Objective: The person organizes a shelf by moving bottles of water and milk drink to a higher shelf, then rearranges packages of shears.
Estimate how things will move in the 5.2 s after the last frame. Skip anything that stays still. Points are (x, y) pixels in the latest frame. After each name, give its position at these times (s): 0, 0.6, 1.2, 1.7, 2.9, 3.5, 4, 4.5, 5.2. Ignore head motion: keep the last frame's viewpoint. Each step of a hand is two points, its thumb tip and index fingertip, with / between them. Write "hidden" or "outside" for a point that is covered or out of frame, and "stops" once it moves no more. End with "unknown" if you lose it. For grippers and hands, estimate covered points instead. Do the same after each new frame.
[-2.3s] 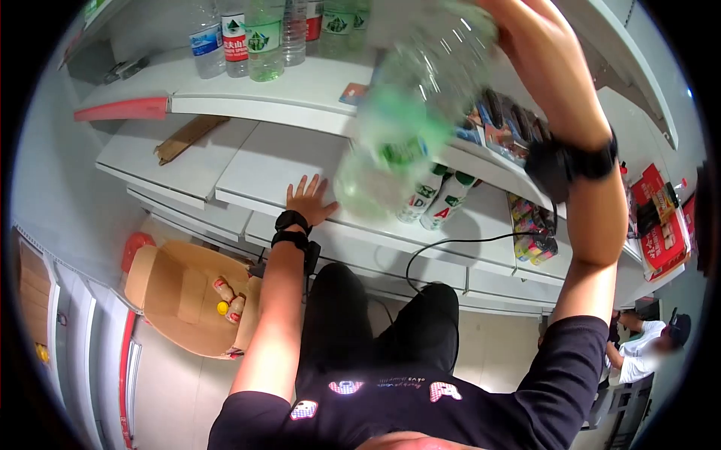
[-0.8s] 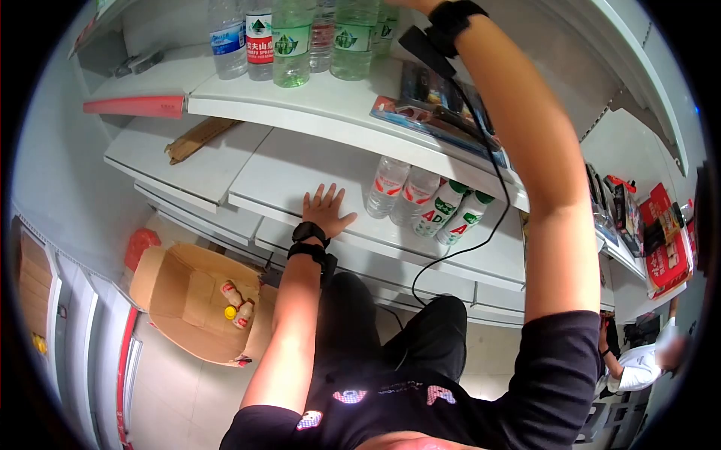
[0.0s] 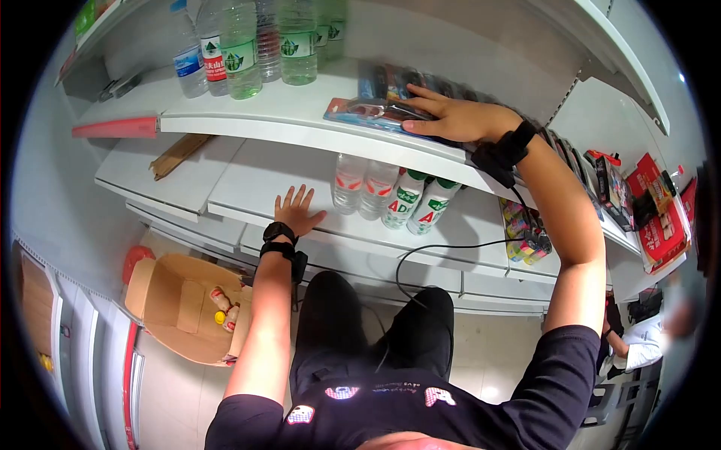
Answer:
blue and orange package of shears: (389, 116) (429, 130) (429, 117) (507, 85) (561, 125) (566, 156) stops
bunch of blue shears packages: (376, 81) (376, 81) (376, 81) (376, 81) (376, 81) (376, 81) (376, 81) (413, 91) (427, 98)
right hand: (408, 126)/(404, 98) (454, 140)/(452, 118) (462, 129)/(466, 116) (518, 92)/(529, 89) (561, 108)/(571, 111) (571, 204)/(574, 188) (573, 185)/(576, 174) (417, 98)/(440, 95) (416, 87)/(432, 99)

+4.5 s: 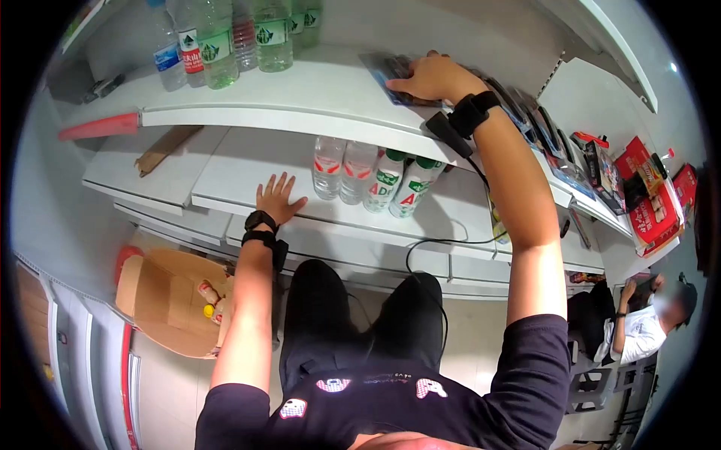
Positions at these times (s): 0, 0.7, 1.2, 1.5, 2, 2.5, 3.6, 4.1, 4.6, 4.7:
bunch of blue shears packages: (391, 74) (406, 79) (500, 51) (515, 86) (522, 114) (516, 113) (516, 113) hidden hidden hidden
green-capped AD milk bottle: (416, 188) (416, 188) (416, 188) (416, 188) (416, 188) (416, 188) (425, 218) (384, 52) (332, 19) (330, 20)
right hand: (392, 79)/(416, 75) (391, 68)/(409, 80) (487, 37)/(495, 41) (515, 81)/(523, 91) (522, 104)/(534, 104) (446, 191)/(453, 186) (428, 201)/(444, 192) outside outside outside

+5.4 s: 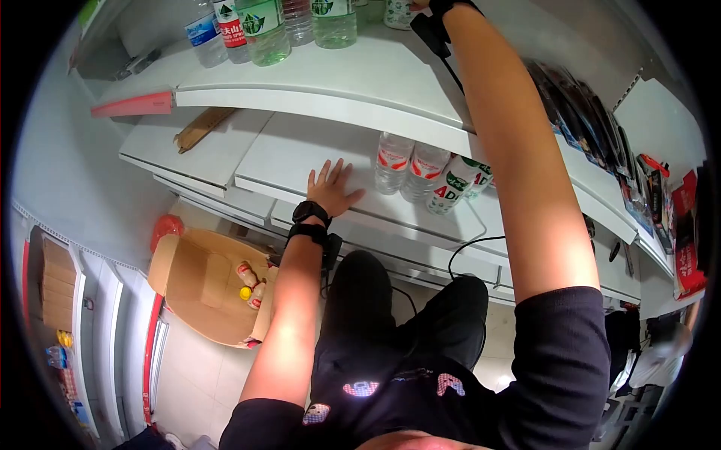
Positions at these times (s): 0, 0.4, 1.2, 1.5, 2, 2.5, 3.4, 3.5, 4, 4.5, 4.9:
green-capped AD milk bottle: (453, 186) (453, 186) (453, 186) (451, 186) (502, 273) outside (401, 10) (400, 10) (391, 9) (380, 1) (380, 1)
right hand: outside outside (480, 172)/(484, 149) (456, 166)/(468, 140) (548, 219)/(558, 186) outside (400, 14)/(399, 8) (393, 10)/(397, 9) (385, 14)/(406, 15) outside (460, 313)/(459, 290)

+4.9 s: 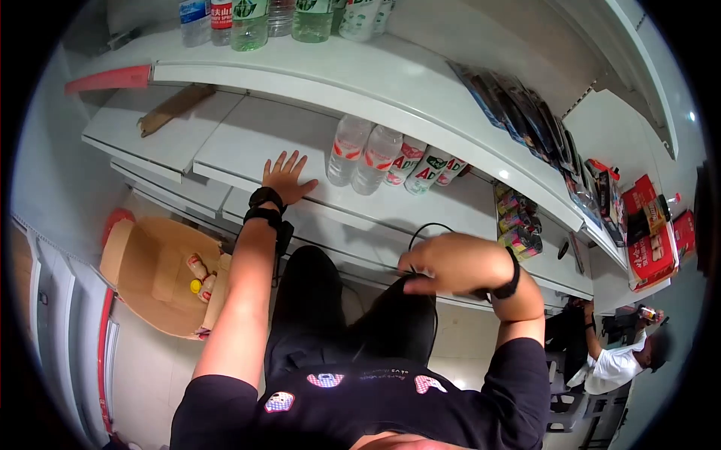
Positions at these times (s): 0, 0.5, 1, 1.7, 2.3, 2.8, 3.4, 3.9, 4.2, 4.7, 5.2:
green-capped AD milk bottle: (384, 17) (384, 17) (384, 17) (384, 17) (384, 17) (387, 8) (389, 3) stops
green-capped AD milk bottle: (362, 17) (362, 17) (362, 17) (362, 17) (362, 17) (362, 17) hidden hidden hidden (377, 6) (375, 6)
green-capped AD milk bottle: (427, 171) (427, 171) (432, 253) (360, 9) (349, 4) stops
right hand: (413, 287)/(410, 267) (441, 140)/(448, 122) (461, 239)/(482, 217) outside outside (392, 13)/(399, 23) (384, 28)/(387, 29) (379, 19)/(382, 23) (383, 21)/(386, 24) (367, 27)/(375, 23) (361, 23)/(378, 23)

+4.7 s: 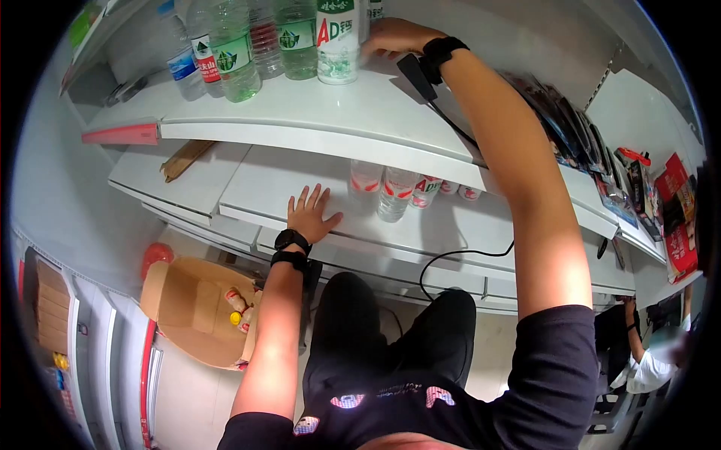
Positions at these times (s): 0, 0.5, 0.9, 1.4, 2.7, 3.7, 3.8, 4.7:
green-capped AD milk bottle: (363, 27) (361, 26) (364, 30) (366, 29) hidden (360, 48) stops
green-capped AD milk bottle: (337, 34) (337, 34) (337, 34) (337, 34) (337, 35) (312, 80) stops
pink-capped AD milk bottle: (425, 191) (425, 191) (425, 191) (425, 191) (425, 191) (425, 191) (426, 187) (478, 157)
right hand: (360, 50)/(369, 43) (354, 47)/(374, 41) (356, 49)/(375, 42) (359, 50)/(372, 38) (328, 50)/(353, 42) (440, 155)/(441, 146) (437, 151)/(437, 141) (521, 28)/(504, 36)

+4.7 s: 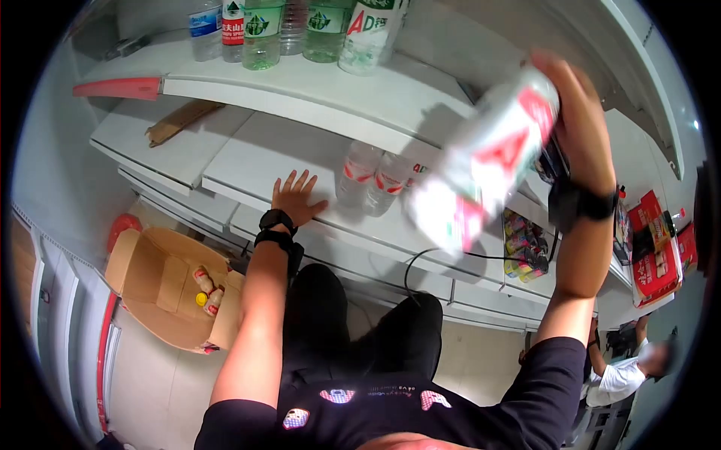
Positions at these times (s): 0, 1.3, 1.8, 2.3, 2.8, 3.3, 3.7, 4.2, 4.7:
pink-capped AD milk bottle: (487, 157) (414, 51) (414, 51) (414, 51) (414, 51) (414, 51) hidden hidden hidden
pink-capped AD milk bottle: (436, 189) (436, 189) (436, 189) (435, 180) (427, 265) (474, 109) (424, 37) (421, 39) (419, 51)
right hand: (543, 61)/(524, 64) outside (433, 212)/(435, 200) (473, 147)/(480, 136) (431, 252)/(444, 234) (533, 1)/(509, 4) outside outside (415, 332)/(414, 313)

